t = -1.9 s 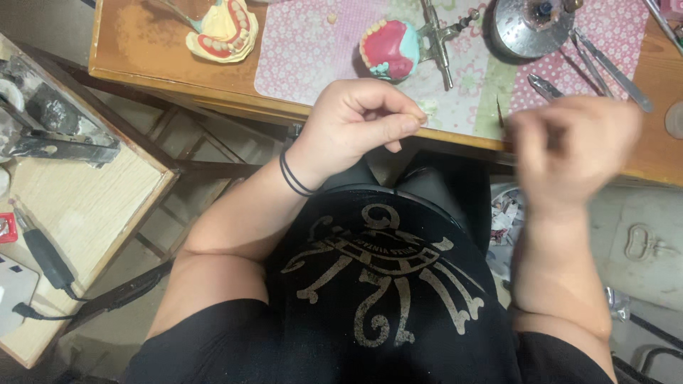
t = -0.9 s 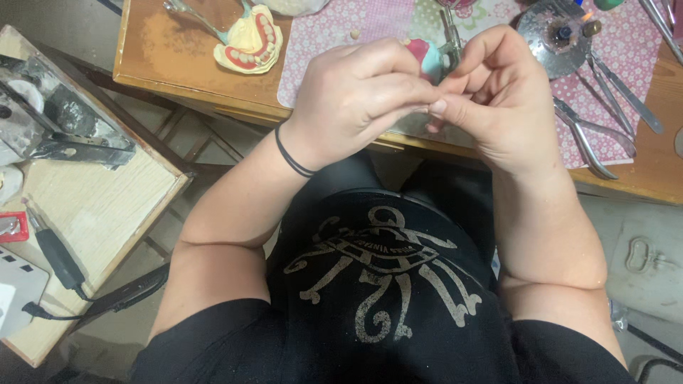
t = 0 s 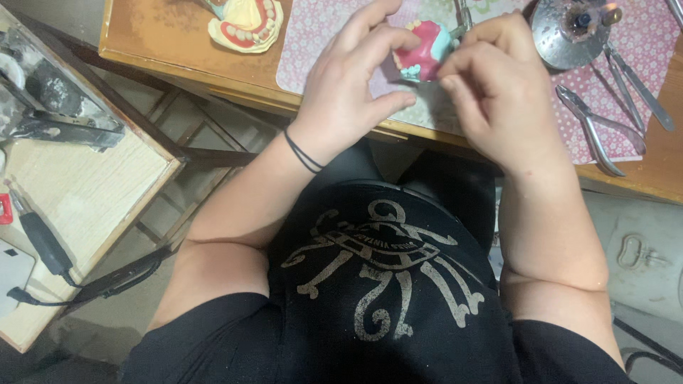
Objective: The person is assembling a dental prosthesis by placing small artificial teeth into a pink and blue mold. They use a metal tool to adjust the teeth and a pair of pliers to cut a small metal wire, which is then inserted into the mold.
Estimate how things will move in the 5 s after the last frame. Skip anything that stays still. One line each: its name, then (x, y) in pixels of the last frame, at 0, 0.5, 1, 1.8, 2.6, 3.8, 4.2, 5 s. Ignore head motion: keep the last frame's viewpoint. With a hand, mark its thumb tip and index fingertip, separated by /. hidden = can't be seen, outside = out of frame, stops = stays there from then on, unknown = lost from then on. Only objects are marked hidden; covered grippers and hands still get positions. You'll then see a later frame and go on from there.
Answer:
small bent metal wire: (438, 79) (418, 74) (416, 71) (418, 79) (421, 78) hidden hidden (441, 129)
steel pliers: (592, 124) (592, 124) (592, 124) (592, 124) (592, 124) (584, 124) (656, 163) (482, 139)
left hand: (412, 97)/(413, 51) (410, 89)/(403, 75) (411, 88)/(399, 76) (411, 86)/(398, 82) (419, 82)/(412, 68) (471, 140)/(455, 146) (474, 129)/(461, 139) (434, 133)/(418, 141)
right hand: (445, 70)/(447, 75) (431, 71)/(431, 69) (427, 66)/(427, 66) (431, 77)/(424, 66) (431, 78)/(433, 73) (602, 148)/(612, 162) (632, 182)/(616, 153) (521, 152)/(490, 146)

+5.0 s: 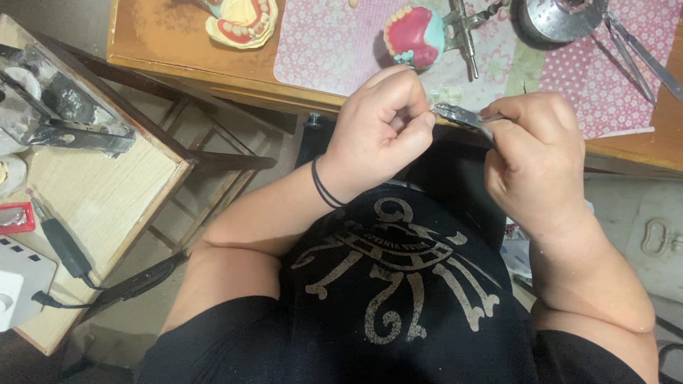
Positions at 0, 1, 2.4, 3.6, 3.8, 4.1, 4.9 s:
small bent metal wire: (432, 111) (445, 110) (447, 129) (470, 145) (491, 115) (497, 111) (421, 18)
steel pliers: (478, 122) (490, 123) (493, 138) (497, 171) (504, 155) (498, 154) (594, 101)
left hand: (426, 116)/(410, 125) (444, 128)/(437, 130) (448, 138)/(436, 144) (462, 149)/(451, 152) (474, 125)/(477, 108) (482, 112)/(483, 109) (418, 8)/(407, 18)
right hand: (518, 132)/(486, 128) (526, 138)/(499, 145) (535, 135)/(525, 146) (500, 207)/(526, 216) (500, 199)/(518, 204) (499, 201)/(510, 207) (619, 97)/(642, 109)

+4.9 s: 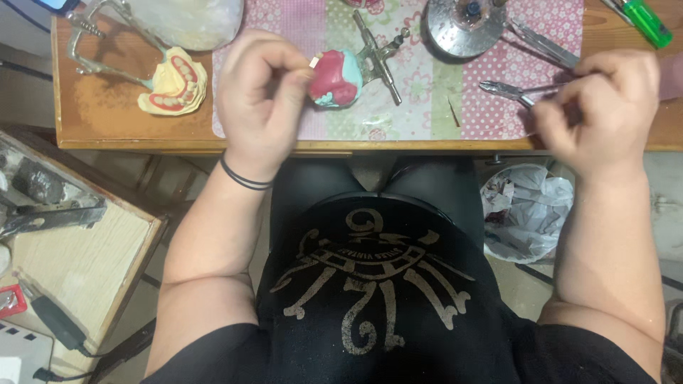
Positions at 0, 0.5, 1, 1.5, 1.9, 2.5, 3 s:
small bent metal wire: (314, 69) (298, 36) (299, 44) (306, 42) stops
steel pliers: (523, 96) (508, 92) stops
slim metal wax spatula: (616, 11) (616, 11) outside outside outside outside (564, 10)
left hand: (306, 64)/(303, 71) (288, 34)/(288, 46) (290, 46)/(290, 53) stops
right hand: (540, 91)/(565, 98) (583, 10)/outside outside outside outside outside outside

